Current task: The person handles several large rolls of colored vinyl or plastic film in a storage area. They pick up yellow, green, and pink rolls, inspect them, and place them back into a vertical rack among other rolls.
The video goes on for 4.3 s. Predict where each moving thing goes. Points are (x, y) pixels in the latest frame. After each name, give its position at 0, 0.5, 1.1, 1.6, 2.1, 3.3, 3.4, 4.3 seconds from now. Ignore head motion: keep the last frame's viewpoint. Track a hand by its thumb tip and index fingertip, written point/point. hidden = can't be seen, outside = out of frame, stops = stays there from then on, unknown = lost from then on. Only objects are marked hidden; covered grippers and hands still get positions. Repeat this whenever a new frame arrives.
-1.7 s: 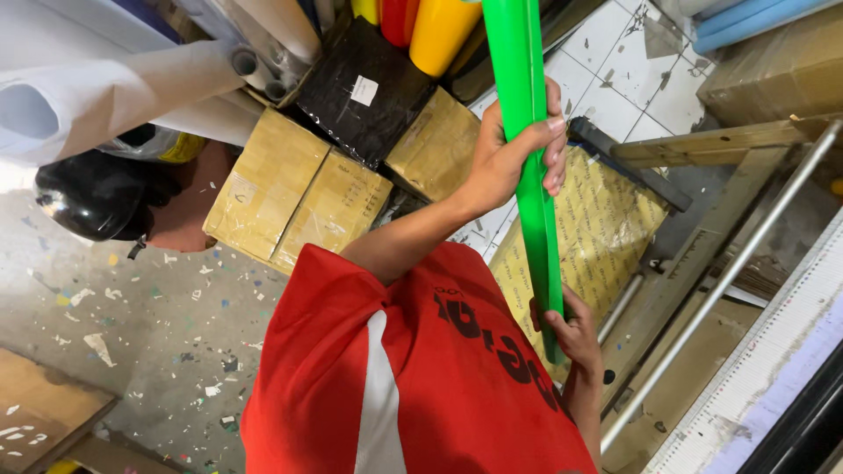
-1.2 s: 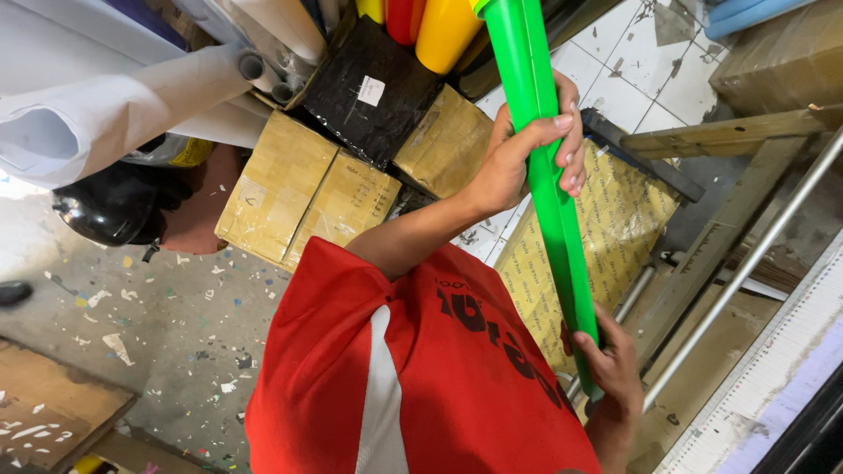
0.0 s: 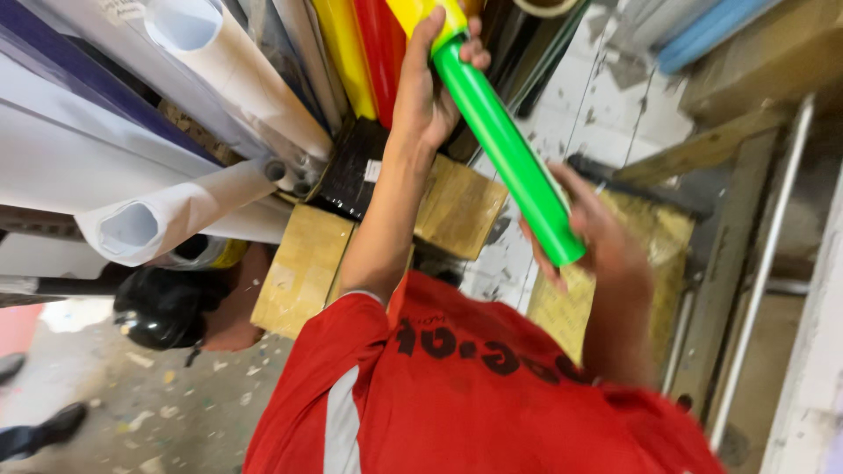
bright green vinyl roll: (507, 151) (474, 55) (456, 24) (457, 38) (465, 24) (476, 32) (483, 37) (482, 47)
yellow vinyl roll: (424, 16) (433, 5) outside (439, 22) (448, 8) hidden hidden outside
left hand: (434, 11)/(464, 22) (438, 1)/outside outside (430, 8)/(474, 5) (440, 1)/outside unknown
right hand: (568, 204)/(529, 175) (471, 77)/(500, 59) (453, 50)/(457, 17) (465, 70)/(447, 46) (510, 54)/(466, 19) (500, 70)/(486, 20) (503, 67)/(486, 26) (568, 42)/(474, 27)

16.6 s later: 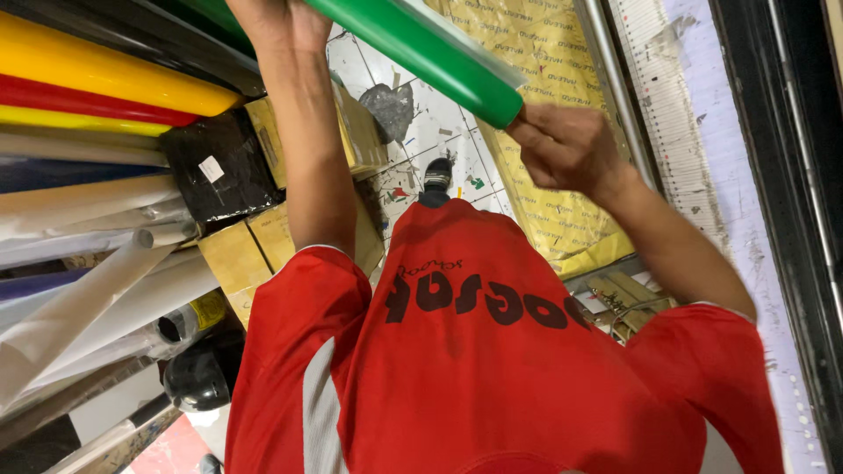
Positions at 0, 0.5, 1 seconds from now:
dark green vinyl roll: (415, 50) (413, 78) (389, 86)
right hand: (523, 132)/(505, 117) (522, 194)/(490, 143) (538, 139)/(542, 110)

